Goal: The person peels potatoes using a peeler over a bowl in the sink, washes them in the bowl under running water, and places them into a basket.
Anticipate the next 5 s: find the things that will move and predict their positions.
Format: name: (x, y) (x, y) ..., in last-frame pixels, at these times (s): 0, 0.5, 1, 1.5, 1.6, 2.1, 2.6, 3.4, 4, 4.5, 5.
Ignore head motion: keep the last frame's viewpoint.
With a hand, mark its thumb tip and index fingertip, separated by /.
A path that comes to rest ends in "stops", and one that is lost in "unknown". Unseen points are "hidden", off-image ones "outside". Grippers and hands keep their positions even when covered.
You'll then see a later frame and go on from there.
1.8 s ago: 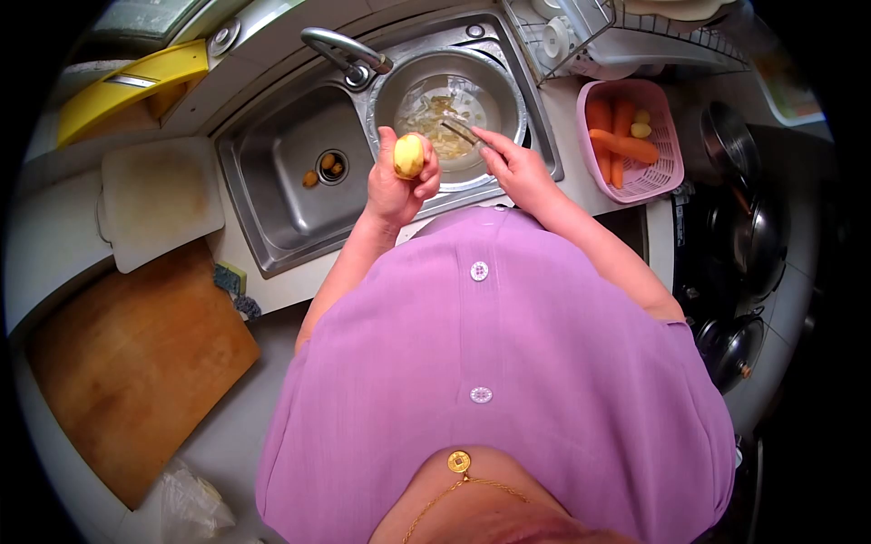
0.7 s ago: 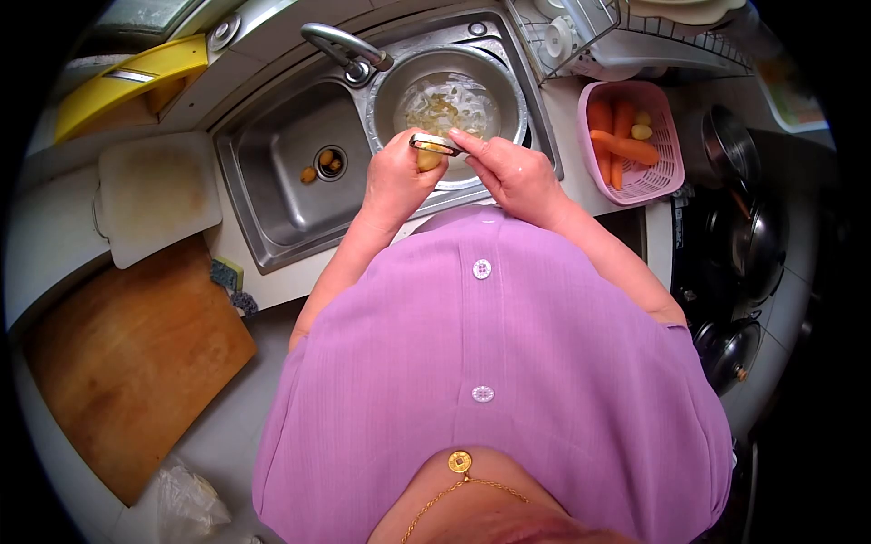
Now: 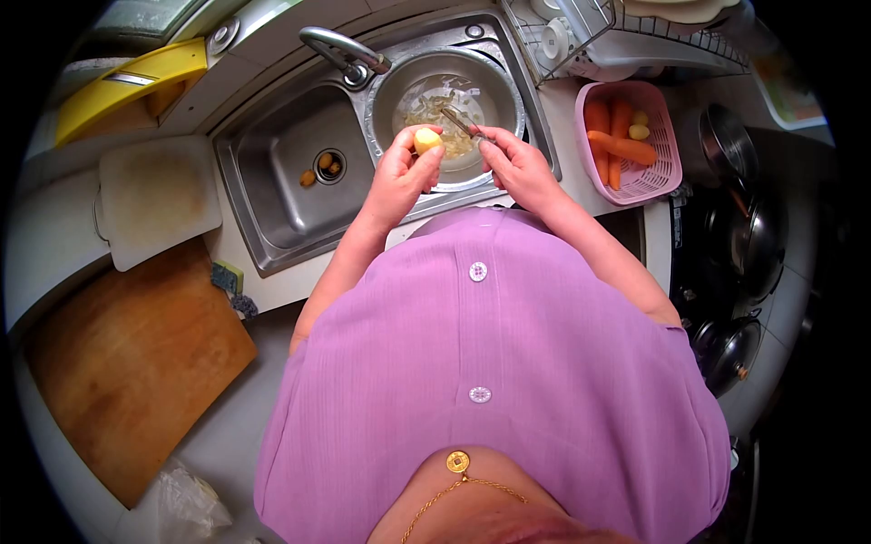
metal peeler: (464, 126) (450, 136) (460, 118) (464, 111) (470, 111) (442, 151) (471, 130) (444, 145) (444, 138) (460, 131) (434, 144)
small peeled potato: (427, 141) (428, 151) (446, 158) (449, 143) (437, 140) (436, 153) (431, 156) (431, 154) (434, 156) (429, 157) (436, 174)
left hand: (446, 157)/(439, 132) (447, 154)/(428, 144) (459, 167)/(440, 144) (460, 158)/(450, 129) (449, 153)/(442, 128) (454, 160)/(449, 142) (451, 169)/(453, 151) (439, 158)/(453, 157) (427, 146)/(455, 163) (420, 156)/(449, 168) (432, 141)/(458, 140)
right hand: (483, 148)/(473, 134) (474, 162)/(467, 132) (467, 145)/(465, 137) (478, 130)/(466, 132) (485, 134)/(473, 126) (474, 168)/(451, 141) (493, 154)/(484, 126) (474, 167)/(461, 134) (471, 163)/(457, 130) (474, 158)/(465, 139) (454, 173)/(442, 151)

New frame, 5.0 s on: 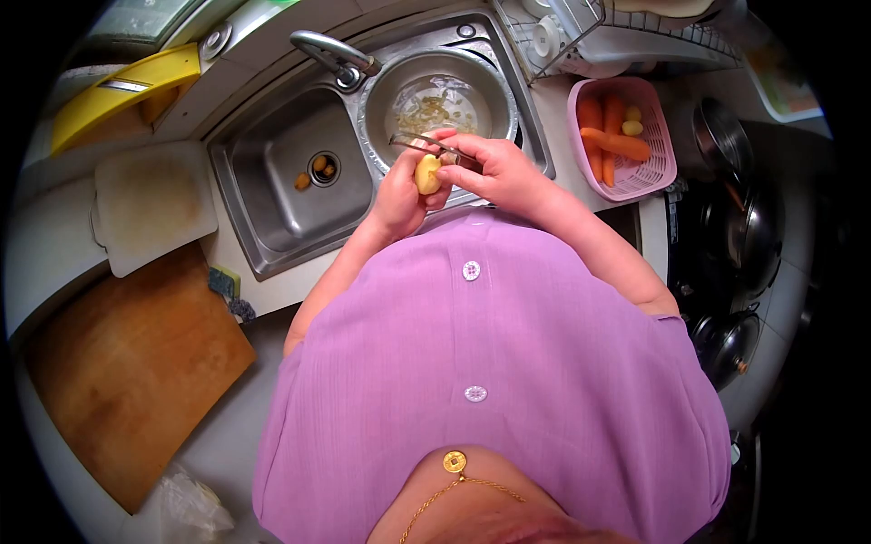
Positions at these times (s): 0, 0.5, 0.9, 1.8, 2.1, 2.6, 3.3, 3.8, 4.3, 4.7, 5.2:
metal peeler: (425, 144) (417, 155) (424, 145) (420, 154) (423, 147) (430, 148) (434, 148) (432, 143) (450, 130) (460, 130) (453, 108)
small peeled potato: (427, 174) (410, 159) (409, 161) (414, 158) (412, 161) (413, 160) (423, 163) (419, 160) (419, 153) (418, 135) (439, 136)
left hand: (422, 141)/(449, 140) (387, 134)/(416, 146) (382, 135)/(416, 146) (388, 133)/(425, 151) (392, 137)/(426, 154) (396, 132)/(428, 150) (405, 136)/(440, 153) (405, 135)/(430, 148) (400, 132)/(424, 139) (428, 146)/(417, 123) (441, 156)/(424, 127)
right hand: (445, 173)/(433, 151) (460, 177)/(428, 149) (454, 171)/(434, 138) (459, 174)/(434, 146) (455, 167)/(442, 137) (464, 167)/(448, 135) (465, 168)/(452, 137) (463, 164)/(452, 132) (472, 153)/(466, 125) (472, 141)/(477, 129) (443, 143)/(444, 124)

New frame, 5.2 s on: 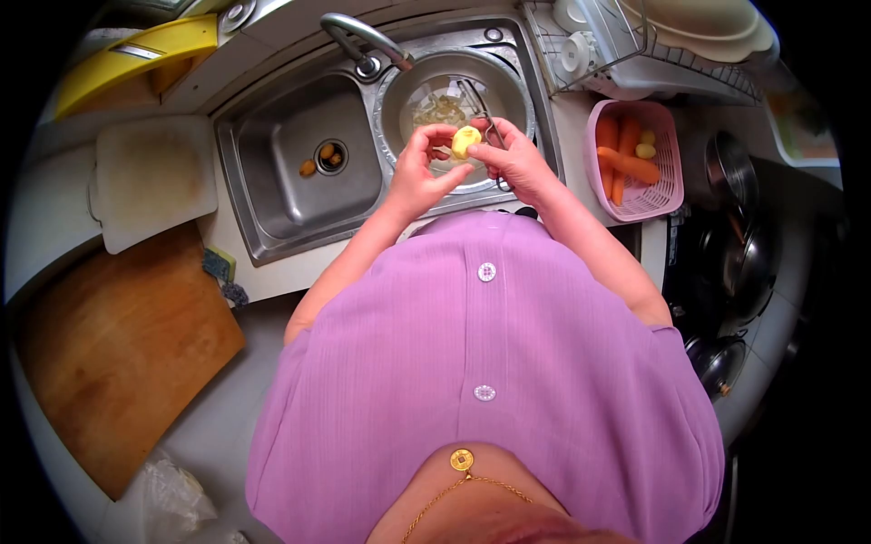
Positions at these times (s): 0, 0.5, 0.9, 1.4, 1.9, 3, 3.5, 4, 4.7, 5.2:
metal peeler: (482, 114) (473, 105) (473, 102) (431, 87) (436, 80) (432, 62) (426, 80) (430, 85) (427, 86) (443, 96)
small peeled potato: (465, 141) (468, 141) (472, 128) (435, 119) (417, 90) (410, 82) (402, 92) (399, 85) (393, 87) (402, 79)
left hand: (466, 162)/(452, 131) (453, 139)/(453, 131) (430, 148)/(428, 142) (314, 26)/(339, 26) (406, 94)/(415, 82) (408, 72)/(419, 67) (413, 96)/(408, 79) (410, 90)/(401, 73) (381, 70)/(406, 86) (392, 75)/(406, 79)
right hand: (470, 149)/(470, 129) (472, 150)/(474, 117) (479, 127)/(467, 112) (439, 117)/(432, 106) (416, 96)/(420, 82) (423, 76)/(429, 81) (407, 86)/(414, 85) (403, 83)/(404, 77) (400, 89)/(404, 83) (415, 70)/(415, 81)

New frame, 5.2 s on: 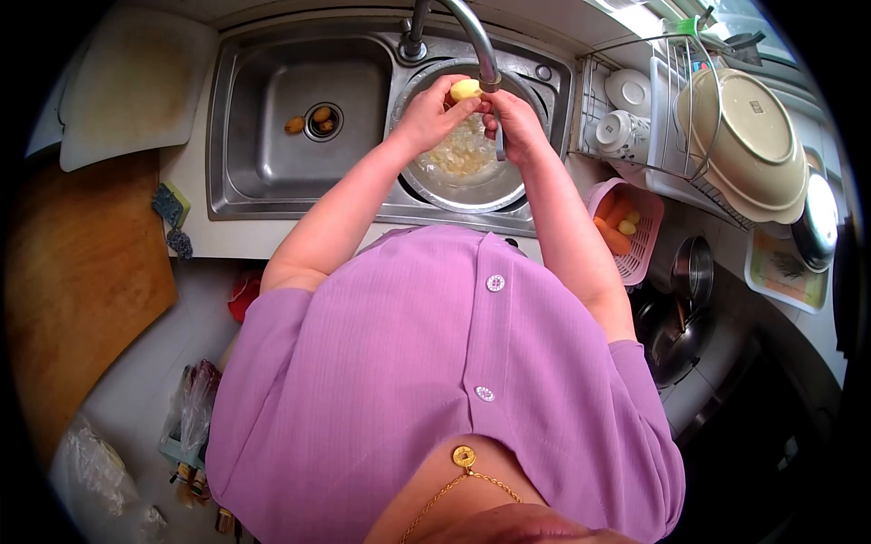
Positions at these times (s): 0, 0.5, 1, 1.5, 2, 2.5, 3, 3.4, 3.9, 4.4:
metal peeler: (497, 125) (494, 127) (494, 127) (494, 128) (489, 131) (483, 121) (483, 111) (489, 120) stops
left hand: (462, 83)/(468, 90) (442, 83)/(460, 98) (441, 81)/(463, 96) (443, 83)/(467, 94) (485, 115)/(471, 90) (459, 112)/(459, 96) (460, 102)/(460, 99) (461, 96)/(466, 92) (472, 90)/(472, 90) (468, 96)/(471, 94)
right hand: (484, 88)/(475, 96) (474, 95)/(469, 95) (467, 98)/(465, 97) (467, 97)/(466, 95) (481, 94)/(473, 99) (471, 93)/(458, 99) (467, 99)/(457, 94) (480, 94)/(465, 92) stops

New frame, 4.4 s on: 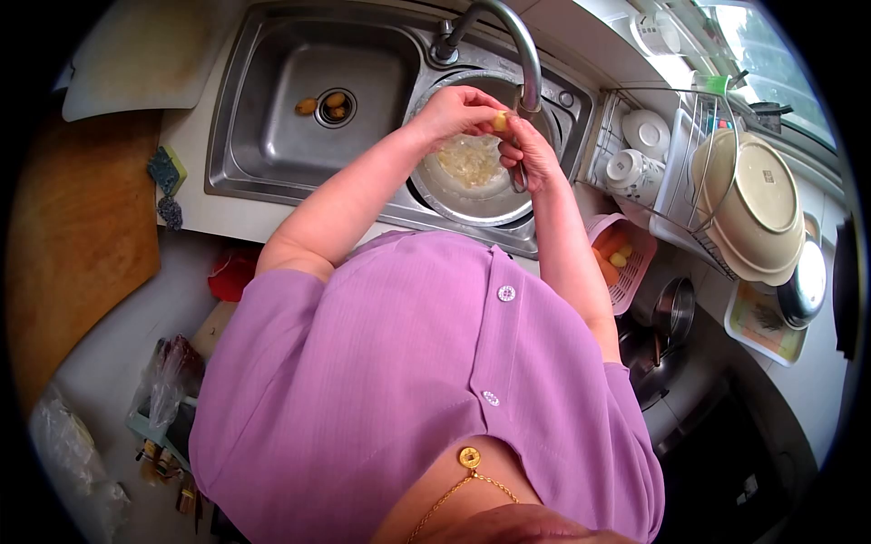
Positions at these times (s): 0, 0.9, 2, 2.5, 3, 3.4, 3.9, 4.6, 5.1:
metal peeler: (517, 136) (515, 133) (617, 163) (568, 217) (603, 246) (532, 221) (515, 199) (523, 184) (489, 218)
small peeled potato: (499, 122) (496, 124) (581, 164) (552, 221) (618, 233) stops
small brown-skinned potato: (306, 106) (306, 106) (306, 106) (306, 106) (306, 106) (313, 112) (320, 120) (475, 187) (497, 221)
left hand: (500, 115)/(502, 112) (494, 115)/(498, 115) (411, 43)/(406, 37) (366, 139)/(362, 133) (341, 149)/(337, 140) (310, 104)/(312, 97) (321, 128)/(317, 119) (459, 143)/(482, 174) (466, 170)/(495, 209)
right hand: (510, 116)/(498, 113) (506, 117)/(494, 113) (604, 173)/(584, 138) (551, 231)/(573, 206) (599, 249)/(602, 240) (538, 233)/(537, 226) (520, 210)/(523, 207) (525, 215)/(529, 187) (504, 248)/(503, 222)

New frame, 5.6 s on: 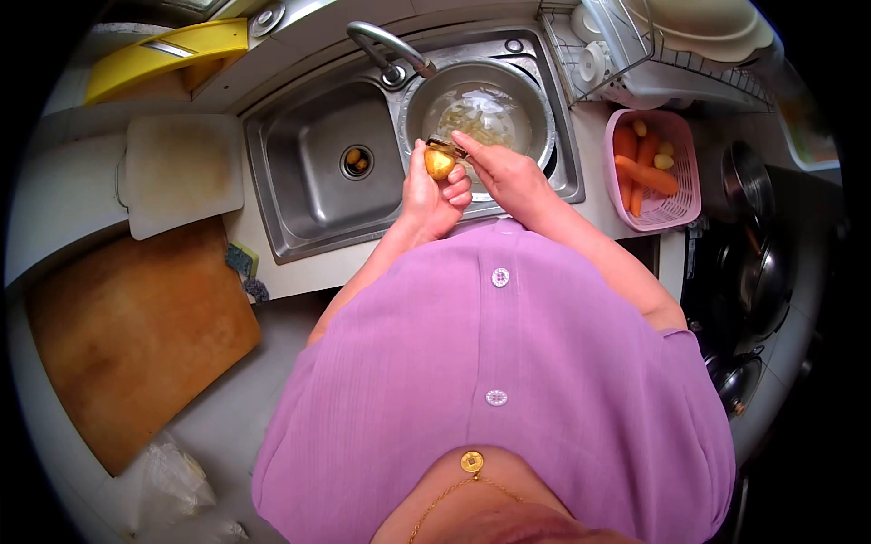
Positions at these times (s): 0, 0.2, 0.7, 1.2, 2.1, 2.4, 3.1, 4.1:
metal peeler: (450, 150) (450, 147) (474, 131) (444, 152) (478, 135) (465, 138) (473, 134) (460, 147)
right hand: (475, 165)/(457, 135) (477, 167)/(457, 138) (490, 151)/(483, 120) (473, 177)/(452, 142) (497, 157)/(485, 127) (487, 160)/(471, 127) (492, 156)/(481, 123) (486, 165)/(470, 134)

